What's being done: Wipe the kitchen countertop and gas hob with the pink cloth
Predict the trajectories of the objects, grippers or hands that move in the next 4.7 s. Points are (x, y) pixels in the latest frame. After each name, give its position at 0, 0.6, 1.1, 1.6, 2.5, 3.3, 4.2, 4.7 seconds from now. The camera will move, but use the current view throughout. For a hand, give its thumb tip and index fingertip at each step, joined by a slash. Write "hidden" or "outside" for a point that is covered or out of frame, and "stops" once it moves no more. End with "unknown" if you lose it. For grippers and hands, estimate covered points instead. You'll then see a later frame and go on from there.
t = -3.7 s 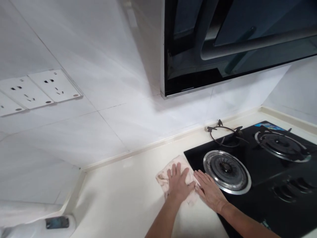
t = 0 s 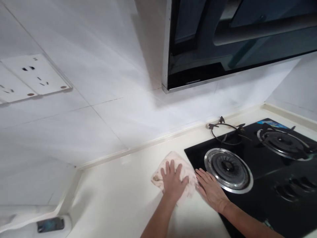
pink cloth: (174, 175) (138, 182) (137, 202) (135, 226) (182, 196) (169, 181) (146, 208) (131, 226)
left hand: (187, 179)/(180, 166) (145, 177)/(140, 169) unknown

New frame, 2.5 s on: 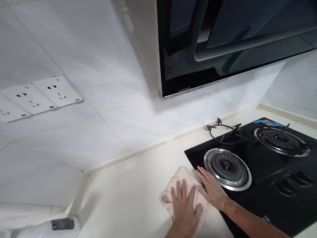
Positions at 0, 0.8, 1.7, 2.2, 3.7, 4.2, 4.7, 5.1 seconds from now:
pink cloth: (183, 195) (171, 182) (150, 208) (136, 226) (138, 228) outside outside (161, 218)
left hand: (199, 206)/(194, 187) (179, 181)/(174, 171) unknown
right hand: (198, 185)/(195, 170) (198, 185)/(194, 176) stops

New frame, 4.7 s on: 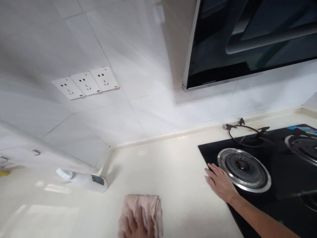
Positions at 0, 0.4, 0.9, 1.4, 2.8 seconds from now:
pink cloth: (141, 215) (170, 195) (189, 184) (186, 187) (208, 168)
left hand: (149, 214)/(142, 206) (177, 192)/(172, 181) (187, 193)/(185, 179) (162, 216)/(162, 200) (163, 217)/(163, 201)
right hand: (208, 177)/(205, 170) (207, 177)/(205, 169) (207, 177)/(204, 169) (199, 177)/(197, 167) (203, 169)/(201, 159)

